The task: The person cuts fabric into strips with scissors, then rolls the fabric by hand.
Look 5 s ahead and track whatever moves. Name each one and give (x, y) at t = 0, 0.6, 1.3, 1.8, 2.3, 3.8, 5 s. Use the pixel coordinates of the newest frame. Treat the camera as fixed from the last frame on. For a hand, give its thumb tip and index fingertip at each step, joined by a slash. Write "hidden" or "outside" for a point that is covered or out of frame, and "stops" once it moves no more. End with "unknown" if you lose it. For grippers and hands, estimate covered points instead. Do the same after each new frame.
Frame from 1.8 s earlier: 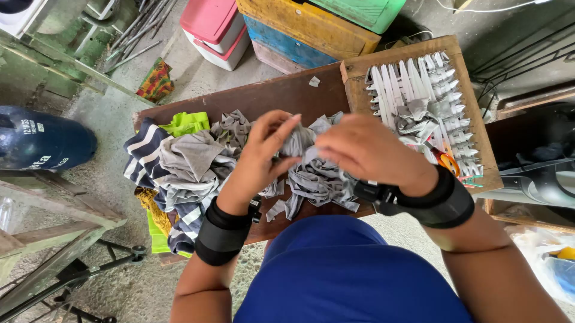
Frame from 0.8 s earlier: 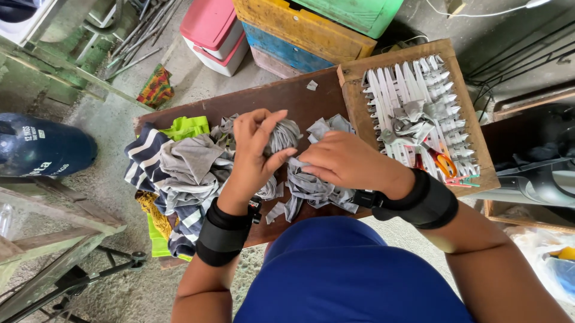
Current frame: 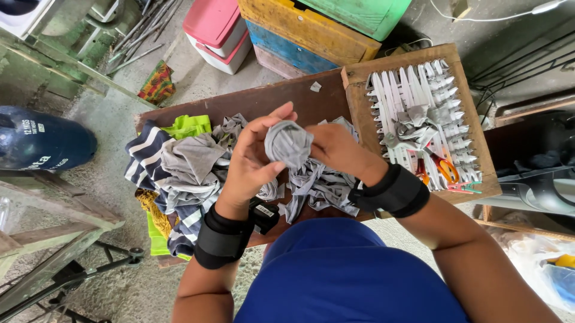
grey fabric ball: (287, 144) (309, 157) (308, 161) (270, 124) (303, 160) (273, 132) (270, 126)
long loose grey fabric strip: (319, 184) (328, 187) (328, 191) (304, 190) (327, 189) (309, 191) (306, 196)
left hand: (285, 165)/(278, 120) (304, 171)/(308, 133) (313, 190)/(298, 124) (289, 140)/(260, 99) (310, 184)/(304, 128) (274, 134)/(267, 103) (262, 119)/(260, 102)
right hand: (303, 149)/(301, 141) (322, 145)/(318, 136) (309, 132)/(309, 125) (302, 183)/(311, 176) (315, 136)/(314, 126) (297, 171)/(308, 165) (286, 167)/(292, 161)

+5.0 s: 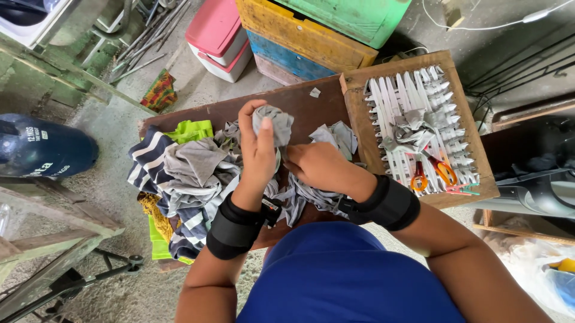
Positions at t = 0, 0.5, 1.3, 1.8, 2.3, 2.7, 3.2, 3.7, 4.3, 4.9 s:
grey fabric ball: (273, 126) (302, 146) (268, 130) (302, 149) (289, 140) (283, 133) (304, 150) (305, 150) (308, 144) (304, 143)
long loose grey fabric strip: (307, 196) (318, 185) (312, 190) (319, 188) (314, 187) (309, 193) stops
left hand: (266, 119)/(263, 103) (307, 155)/(299, 125) (256, 128)/(264, 104) (297, 151)/(299, 124) (275, 144)/(285, 111) (289, 135)/(274, 113) (301, 158)/(302, 121) (296, 161)/(302, 127) (295, 146)/(308, 129) (288, 141)/(301, 125)
right hand: (287, 167)/(293, 161) (309, 139)/(306, 135) (294, 142)/(292, 145) (303, 137)/(306, 130) (304, 120)/(303, 116) (297, 170)/(303, 162) (304, 133)/(303, 128) (320, 132)/(321, 127) (314, 118)/(312, 126) (304, 152)/(299, 142)

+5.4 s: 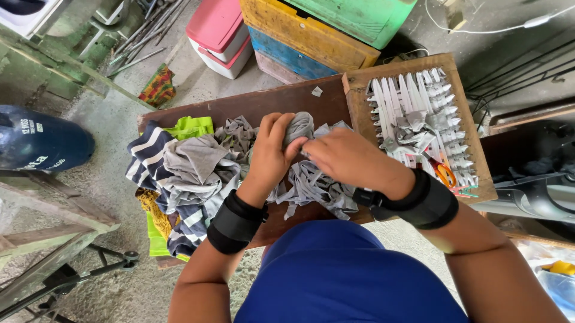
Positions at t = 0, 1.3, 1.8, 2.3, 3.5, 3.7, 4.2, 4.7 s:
grey fabric ball: (297, 130) (302, 164) (274, 127) (300, 137) (293, 136) (319, 161) (289, 134) (335, 162)
long loose grey fabric strip: (316, 188) (324, 187) (315, 187) (321, 185) (321, 192) (330, 197) (313, 198) (342, 197)
left hand: (304, 138)/(290, 114) (294, 157)/(297, 144) (277, 130)/(261, 115) (280, 132)/(282, 122) (294, 137)/(282, 120) (309, 151)/(310, 136) (263, 129)/(266, 118) (326, 156)/(328, 140)
right hand: (312, 161)/(309, 150) (315, 124)/(310, 120) (319, 175)/(320, 169) (311, 136)/(301, 125) (320, 165)/(328, 159) (322, 142)/(329, 134) (293, 175)/(299, 171) (348, 153)/(351, 139)

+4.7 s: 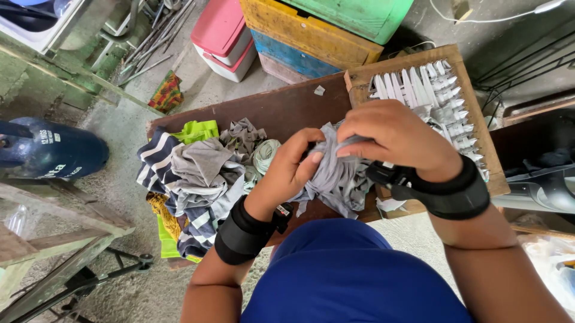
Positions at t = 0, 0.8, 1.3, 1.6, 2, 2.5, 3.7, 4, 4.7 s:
grey fabric ball: (331, 160) (283, 127) (274, 131) (286, 134) (278, 131) (316, 166) (300, 156) (273, 123) (299, 167)
long loose grey fabric strip: (337, 195) (320, 189) (318, 190) (319, 183) (319, 186) (326, 195) (329, 186) (312, 191) (332, 185)
left hand: (321, 154)/(322, 139) (282, 130)/(266, 119) (245, 132)/(248, 119) (280, 137)/(268, 124) (249, 129)/(252, 117) (303, 159)/(304, 144) (276, 144)/(284, 134) (248, 121)/(249, 112) (280, 141)/(302, 142)
right hand: (341, 150)/(343, 136) (317, 175)/(320, 165) (294, 167)/(297, 160) (316, 156)/(318, 147) (305, 161)/(307, 154) (313, 138)/(314, 132) (318, 122)/(320, 120) (299, 180)/(306, 171) (321, 136)/(316, 133)

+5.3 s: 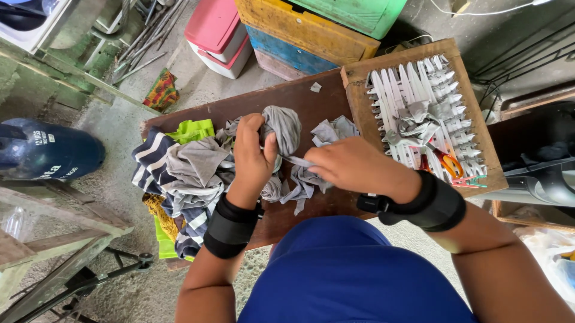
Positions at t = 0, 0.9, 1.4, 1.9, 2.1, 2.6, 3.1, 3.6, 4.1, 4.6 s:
grey fabric ball: (281, 130) (273, 126) (299, 164) (270, 134) (277, 140) (282, 150) (297, 152) (293, 111) (322, 154) (254, 121)
long loose grey fabric strip: (305, 181) (296, 185) (295, 201) (284, 198) (290, 184) (301, 201) (314, 196) (306, 191) (323, 194) (306, 185)
left hand: (274, 132)/(262, 118) (256, 122)/(251, 113) (280, 153)/(287, 145) (263, 135)/(253, 122) (278, 144)/(267, 127) (253, 146)/(256, 134) (286, 152)/(280, 135) (276, 111)/(266, 101) (302, 145)/(303, 134) (243, 122)/(224, 101)
right hand: (311, 173)/(312, 164) (301, 184)/(311, 177) (305, 130)/(303, 129) (277, 184)/(288, 180) (299, 159)/(302, 162) (284, 155)/(282, 141) (322, 100)/(321, 101) (303, 175)/(301, 164) (319, 117)/(319, 118) (310, 185)/(323, 175)

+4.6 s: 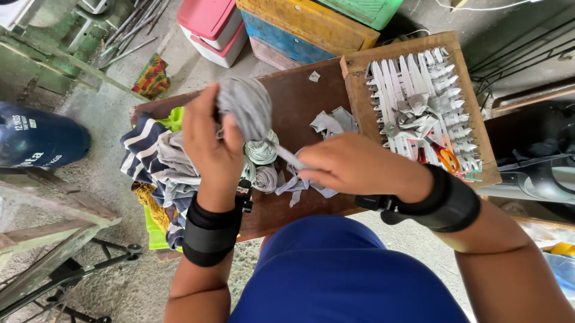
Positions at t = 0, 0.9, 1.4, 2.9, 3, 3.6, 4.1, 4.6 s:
grey fabric ball: (244, 109) (276, 110) (304, 151) (278, 119) (289, 126) (282, 157) (266, 105) (297, 130)
long loose grey fabric strip: (296, 178) (310, 178) (322, 186) (320, 172) (324, 172) (322, 171) (300, 183) (309, 178)
left hand: (232, 109)/(212, 86) (244, 107)/(238, 78) (282, 138)/(289, 117) (289, 140)/(258, 88) (293, 145)/(277, 90) (254, 166)/(284, 120) (269, 112)/(242, 80) (281, 136)/(293, 97)
right hand: (301, 178)/(314, 168) (292, 152)/(289, 143) (299, 124)/(301, 116) (320, 146)/(327, 134) (315, 130)/(315, 113) (296, 129)/(296, 131) (289, 164)/(300, 157) (304, 102)/(302, 97)

